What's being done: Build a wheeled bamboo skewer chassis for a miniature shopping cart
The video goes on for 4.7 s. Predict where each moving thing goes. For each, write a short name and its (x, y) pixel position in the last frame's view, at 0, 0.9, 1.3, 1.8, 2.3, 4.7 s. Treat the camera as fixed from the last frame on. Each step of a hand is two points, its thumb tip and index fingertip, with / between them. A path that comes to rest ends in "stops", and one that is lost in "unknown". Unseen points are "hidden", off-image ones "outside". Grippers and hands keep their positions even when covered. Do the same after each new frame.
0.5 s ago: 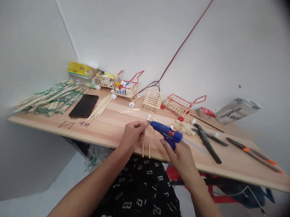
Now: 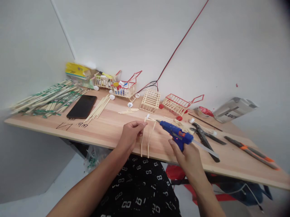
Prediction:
blue hot glue gun: (178, 134) (177, 134) (184, 132) (234, 135) (246, 146) (224, 141)
right hand: (170, 140)/(170, 138) (170, 140)/(169, 140) (178, 139)/(179, 135) (228, 142)/(230, 137) (239, 152)/(246, 146) (223, 144)/(229, 138)

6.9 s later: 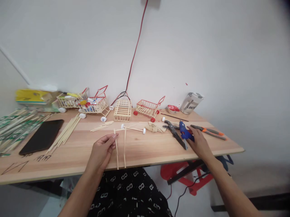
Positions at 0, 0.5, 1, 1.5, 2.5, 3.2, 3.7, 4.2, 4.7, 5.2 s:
blue hot glue gun: (185, 132) (191, 131) (210, 127) (210, 129) (200, 133) stops
skewer axle with two white wheels: (133, 128) (133, 128) (133, 128) (133, 128) (136, 129) (125, 128) (124, 131) stops
left hand: (118, 136)/(117, 134) (118, 136)/(117, 135) (118, 136)/(117, 134) (118, 136)/(117, 134) (118, 136)/(119, 138) stops
right hand: (187, 136)/(186, 127) (193, 136)/(195, 126) (208, 130)/(215, 127) (209, 129)/(216, 131) (145, 130)/(144, 131) (133, 129)/(134, 130) (133, 130)/(134, 132) stops

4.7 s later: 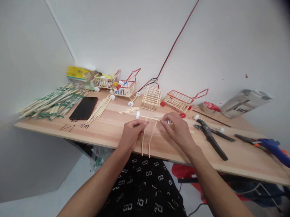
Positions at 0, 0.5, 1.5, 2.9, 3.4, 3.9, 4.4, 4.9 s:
right hand: (162, 121)/(164, 123) (162, 121)/(163, 123) (162, 121)/(161, 121) (161, 121)/(157, 120) stops

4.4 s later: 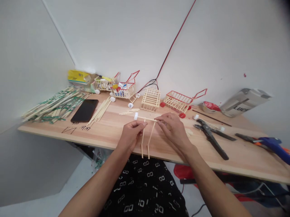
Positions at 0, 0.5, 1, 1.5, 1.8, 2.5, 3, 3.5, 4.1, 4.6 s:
bent two-legged bamboo skewer frame: (146, 139) (146, 138) (146, 139) (146, 139) (146, 139) (144, 136) (142, 131) (142, 134) (147, 136) (150, 125)
skewer axle with two white wheels: (151, 119) (151, 120) (151, 120) (151, 120) (151, 120) (149, 117) (149, 111) (149, 115) (153, 118) (151, 108)
left hand: (148, 124)/(146, 126) (148, 124)/(146, 126) (148, 124)/(146, 125) (148, 124)/(146, 125) (148, 124)/(146, 125) (146, 121)/(144, 122) (144, 117)/(143, 117) (145, 119)/(144, 120) (150, 122)/(149, 123) (150, 113)/(148, 113)
right hand: (159, 122)/(156, 120) (159, 122)/(155, 120) (159, 122)/(155, 120) (159, 122)/(155, 120) (157, 123)/(154, 118) (161, 115)/(155, 112) (156, 110)/(151, 109) (155, 108)/(151, 108) (164, 107)/(158, 113) (161, 116)/(158, 114)

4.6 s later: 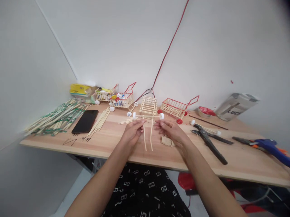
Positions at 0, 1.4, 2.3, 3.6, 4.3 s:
left hand: (147, 122)/(146, 122) (149, 124)/(146, 124) (149, 128)/(146, 124) (147, 117)/(146, 116) (145, 121)/(145, 118)
right hand: (159, 123)/(156, 122) (152, 129)/(149, 131) stops

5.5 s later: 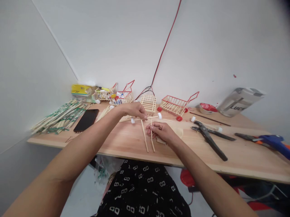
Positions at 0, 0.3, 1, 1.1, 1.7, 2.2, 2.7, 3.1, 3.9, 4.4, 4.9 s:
bent two-legged bamboo skewer frame: (148, 134) (148, 134) (148, 134) (148, 134) (147, 134) (147, 129) (152, 126) (156, 125) (145, 137) (144, 141) (144, 143)
skewer axle with two white wheels: (146, 119) (146, 118) (146, 119) (146, 118) (144, 119) (143, 114) (144, 110) (141, 115) (140, 125) (141, 127) (142, 128)
left hand: (146, 121)/(145, 121) (146, 120)/(146, 121) (148, 120)/(147, 122) (148, 121)/(147, 122) (146, 121)/(146, 121) (146, 116)/(145, 116) (145, 111)/(146, 111) (141, 118)/(144, 117) (129, 122)/(132, 116) (132, 132)/(136, 131) (134, 132)/(137, 130)
right hand: (150, 127)/(147, 130) (150, 127)/(147, 130) (149, 127)/(146, 130) (149, 127)/(146, 130) (149, 128)/(146, 131) (148, 129)/(145, 128) (151, 129)/(145, 127) (158, 126)/(151, 122) (145, 138)/(142, 131) (148, 142)/(144, 131) (154, 131)/(150, 125)

